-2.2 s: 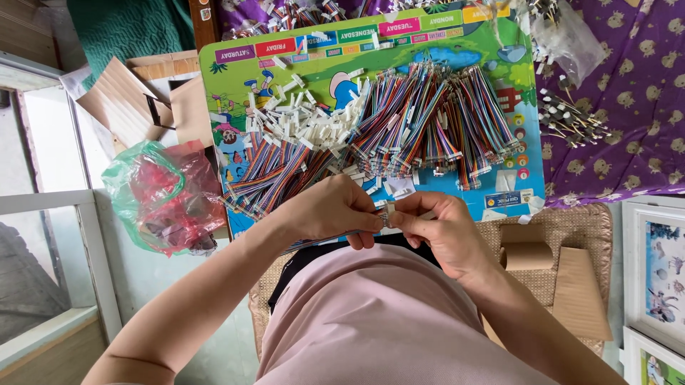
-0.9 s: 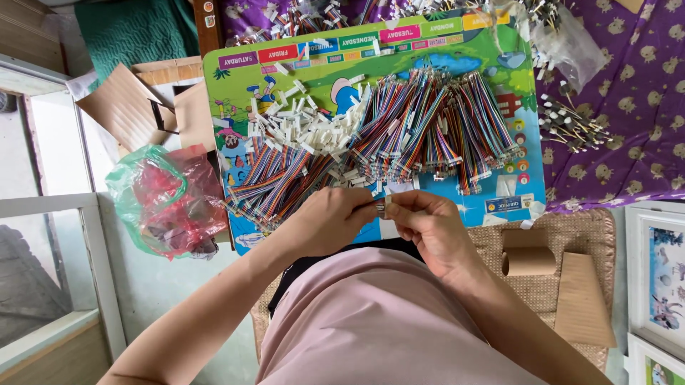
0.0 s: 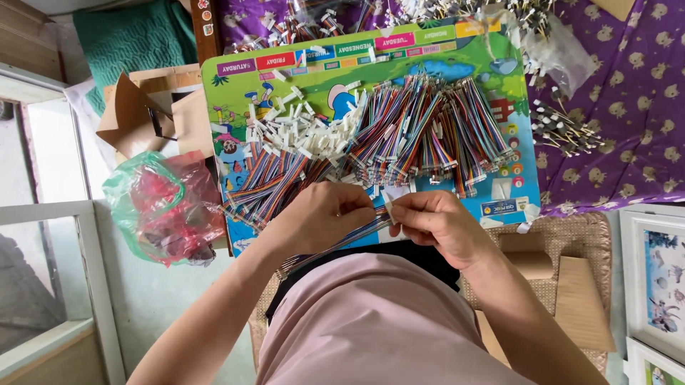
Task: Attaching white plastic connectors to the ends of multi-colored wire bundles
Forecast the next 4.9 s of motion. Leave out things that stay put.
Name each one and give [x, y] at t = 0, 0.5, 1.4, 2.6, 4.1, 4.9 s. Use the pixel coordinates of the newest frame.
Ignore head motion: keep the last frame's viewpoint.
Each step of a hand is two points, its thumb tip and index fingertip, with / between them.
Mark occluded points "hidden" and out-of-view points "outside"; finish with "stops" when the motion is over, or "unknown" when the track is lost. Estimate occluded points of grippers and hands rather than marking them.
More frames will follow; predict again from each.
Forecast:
multi-colored wire bundle: [337, 242] [310, 217] hidden hidden hidden hidden
multi-colored wire bundle: hidden hidden [485, 170] [414, 138] [400, 219] [395, 220]
left hand: [372, 214]/[368, 220] [330, 179]/[333, 183] [457, 195]/[468, 187] [467, 184]/[466, 178] [442, 184]/[438, 196] [438, 180]/[442, 190]
right hand: [393, 210]/[385, 217] [406, 201]/[397, 204] [449, 203]/[441, 214] [470, 197]/[475, 225] [432, 158]/[426, 174] [436, 161]/[427, 159]

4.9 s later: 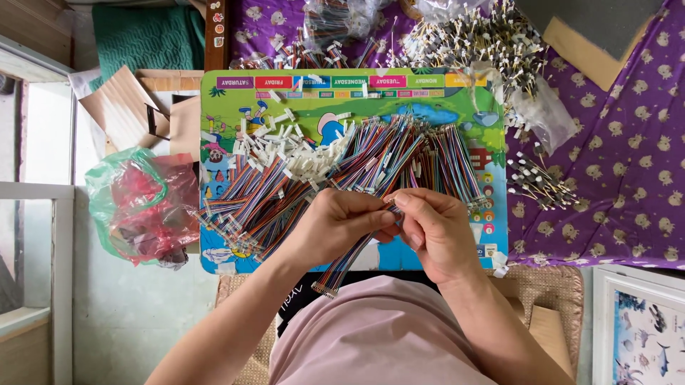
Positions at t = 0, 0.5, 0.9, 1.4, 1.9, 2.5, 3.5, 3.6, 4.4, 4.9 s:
multi-colored wire bundle: [353, 250] [347, 252] [348, 244] [352, 251] [360, 252] [348, 248] [348, 258] [348, 261] [341, 257] [340, 257]
white plastic connector: hidden hidden hidden hidden hidden [409, 225] [402, 239] [401, 244] stops
left hand: [396, 218]/[398, 227] [394, 217]/[392, 225] [390, 214]/[395, 218] [395, 216]/[399, 220] [394, 219]/[397, 215] [385, 215]/[388, 220] [397, 252]/[400, 256] [395, 255]/[398, 257] [390, 257]/[391, 258] [388, 260]/[392, 258]
right hand: [401, 199]/[393, 195] [392, 193]/[382, 201] [396, 190]/[381, 194] [405, 198]/[391, 229] [401, 200]/[390, 213] [413, 223]/[399, 191] [400, 245]/[392, 228] [400, 251]/[391, 237] [412, 246]/[400, 236] [408, 251]/[400, 241]

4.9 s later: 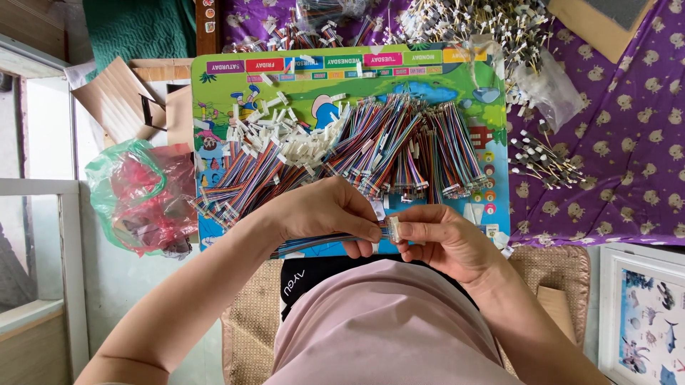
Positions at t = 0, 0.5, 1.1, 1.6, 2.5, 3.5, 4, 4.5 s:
multi-colored wire bundle: [332, 238] [328, 240] [338, 234] [363, 222] hidden hidden hidden hidden
multi-colored wire bundle: hidden hidden hidden hidden [461, 154] [381, 189] [392, 227] [389, 225]
left hand: [379, 239]/[384, 238] [383, 236]/[385, 236] [381, 230]/[384, 242] [380, 223]/[374, 237] [393, 185]/[397, 185] [385, 143]/[394, 149] [422, 214]/[422, 219] [418, 209]/[418, 217]
right hand: [402, 231]/[393, 222] [395, 228]/[390, 223] [393, 224]/[392, 219] [388, 219]/[386, 215] [478, 174]/[480, 204] [393, 247]/[395, 254] [428, 185]/[416, 183] [416, 194]/[415, 187]

